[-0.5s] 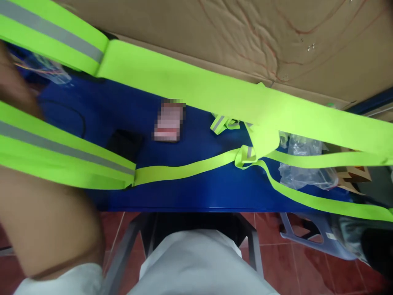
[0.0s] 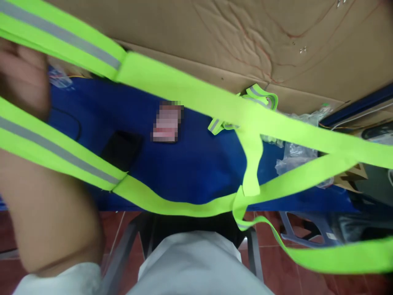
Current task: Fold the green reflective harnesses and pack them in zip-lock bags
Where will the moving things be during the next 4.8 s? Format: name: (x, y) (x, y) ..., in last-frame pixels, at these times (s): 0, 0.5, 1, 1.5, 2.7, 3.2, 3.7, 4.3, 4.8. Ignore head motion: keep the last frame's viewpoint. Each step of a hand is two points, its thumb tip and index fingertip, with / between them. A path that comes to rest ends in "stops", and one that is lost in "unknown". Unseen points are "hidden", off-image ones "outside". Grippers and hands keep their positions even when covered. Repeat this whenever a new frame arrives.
green reflective harness: hidden (239, 157) (223, 169) (220, 170) (216, 160) (233, 154) (223, 152) (214, 157) (217, 157)

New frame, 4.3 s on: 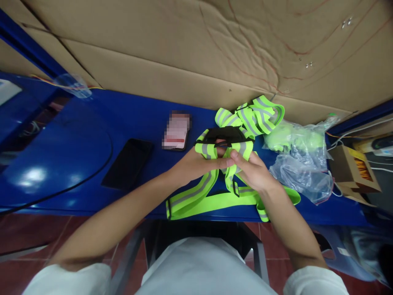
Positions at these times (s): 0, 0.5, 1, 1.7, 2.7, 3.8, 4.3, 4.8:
green reflective harness: (224, 168) (227, 168) (229, 168) (226, 170) (230, 173) (238, 157) (242, 148) (242, 160)
left hand: (240, 167)/(234, 160) (235, 157)/(232, 144) unknown
right hand: (231, 151)/(217, 146) (229, 152)/(227, 157) (242, 150)/(238, 147) (226, 152)/(220, 153) (235, 135)/(230, 137) unknown

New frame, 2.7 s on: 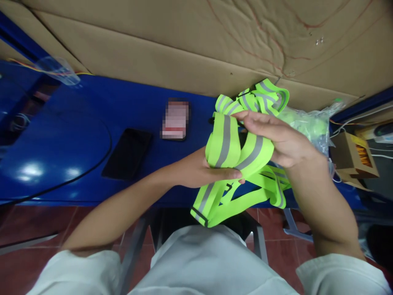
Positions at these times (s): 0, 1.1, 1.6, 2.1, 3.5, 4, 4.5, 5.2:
green reflective harness: (233, 160) (242, 144) (247, 132) (247, 145) (232, 161) (227, 167) (223, 168) (238, 164)
left hand: (245, 175)/(245, 176) (236, 173)/(237, 160) (240, 166)/(241, 141) (242, 201)/(249, 190) unknown

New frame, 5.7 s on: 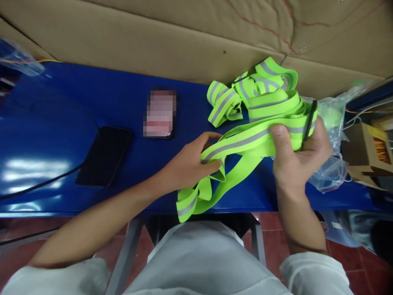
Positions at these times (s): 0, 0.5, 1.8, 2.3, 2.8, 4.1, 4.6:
green reflective harness: (252, 143) (292, 130) (273, 133) (269, 147) (251, 160) (221, 162) (217, 161)
left hand: (226, 162)/(222, 140) (229, 188)/(234, 167) (208, 159)/(212, 152) (218, 182)/(229, 145) (243, 195)/(243, 175) (237, 182)/(236, 159) (225, 175)/(218, 170)
right hand: (274, 124)/(286, 112) (347, 106)/(347, 93) (314, 107)/(315, 101) (311, 111)/(297, 110) (252, 153)/(265, 115) (228, 141)/(238, 123) (232, 136)/(230, 134)

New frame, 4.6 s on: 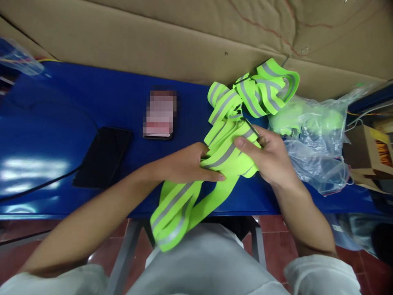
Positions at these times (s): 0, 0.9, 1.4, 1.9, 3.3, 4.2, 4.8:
green reflective harness: (218, 164) (213, 174) (220, 169) (228, 150) (214, 169) (223, 153) (220, 152)
left hand: (226, 178)/(219, 173) (229, 177)/(224, 173) (236, 180)/(234, 161) (231, 158)/(224, 157) (226, 174)/(222, 169) (231, 179)/(226, 178) (216, 177)/(210, 174)
right hand: (233, 139)/(231, 136) (213, 166)/(216, 126) (223, 151)/(221, 128) (238, 131)/(241, 112) (220, 146)/(216, 135) (228, 142)/(235, 115) (235, 136)/(223, 131)

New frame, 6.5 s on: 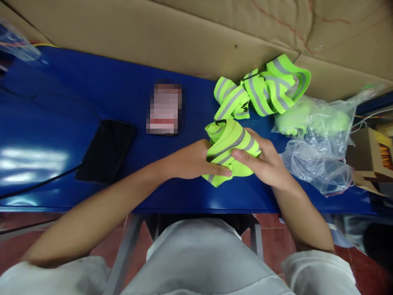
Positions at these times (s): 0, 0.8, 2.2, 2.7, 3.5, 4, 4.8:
green reflective harness: (230, 150) (226, 155) (226, 134) (210, 130) (246, 198) (236, 194) (231, 166)
clear empty zip-lock bag: (319, 168) (319, 168) (319, 168) (319, 168) (282, 143) (259, 144) (292, 139)
left hand: (234, 177)/(230, 167) (237, 197)/(248, 147) (239, 141)/(232, 127) (227, 132)/(219, 120) (255, 227)/(253, 187) (250, 216)/(252, 188) (244, 179)/(235, 153)
right hand: (230, 154)/(225, 142) (238, 135)/(213, 137) (236, 146)/(238, 125) (219, 149)/(226, 116) (301, 168)/(299, 160) (269, 179)/(281, 158) (247, 184)/(251, 168)

